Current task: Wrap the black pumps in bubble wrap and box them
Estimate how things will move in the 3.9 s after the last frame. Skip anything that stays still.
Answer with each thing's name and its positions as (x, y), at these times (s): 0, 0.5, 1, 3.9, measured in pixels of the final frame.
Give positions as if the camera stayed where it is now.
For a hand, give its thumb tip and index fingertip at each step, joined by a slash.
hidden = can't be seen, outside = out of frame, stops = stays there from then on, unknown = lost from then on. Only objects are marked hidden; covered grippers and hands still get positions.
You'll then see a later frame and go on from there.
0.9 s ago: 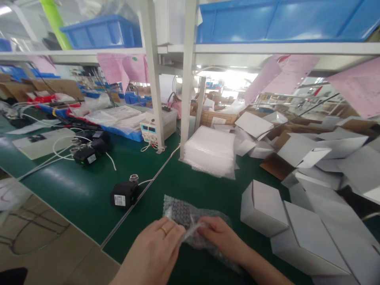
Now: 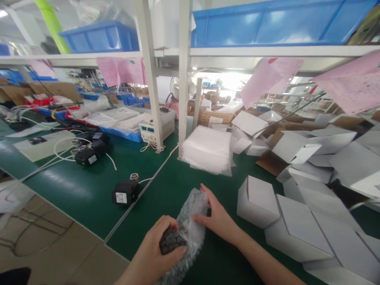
black pump in bubble wrap: (183, 234) (183, 231) (184, 234) (186, 248)
left hand: (177, 247)/(177, 237) (177, 246)/(175, 235) (180, 226)/(171, 219) (156, 234)/(158, 242)
right hand: (193, 218)/(201, 187) (197, 209)/(202, 191) (198, 235)/(185, 212) outside/(183, 214)

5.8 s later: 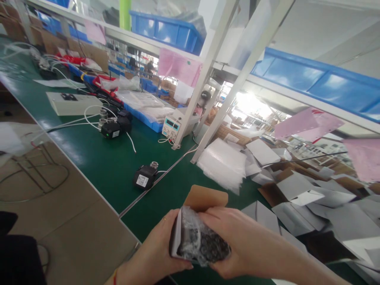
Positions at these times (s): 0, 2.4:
black pump in bubble wrap: (202, 239) (191, 227)
left hand: (184, 265)/(185, 214) (195, 258)/(206, 247)
right hand: (215, 265)/(199, 236) (231, 260)/(210, 208)

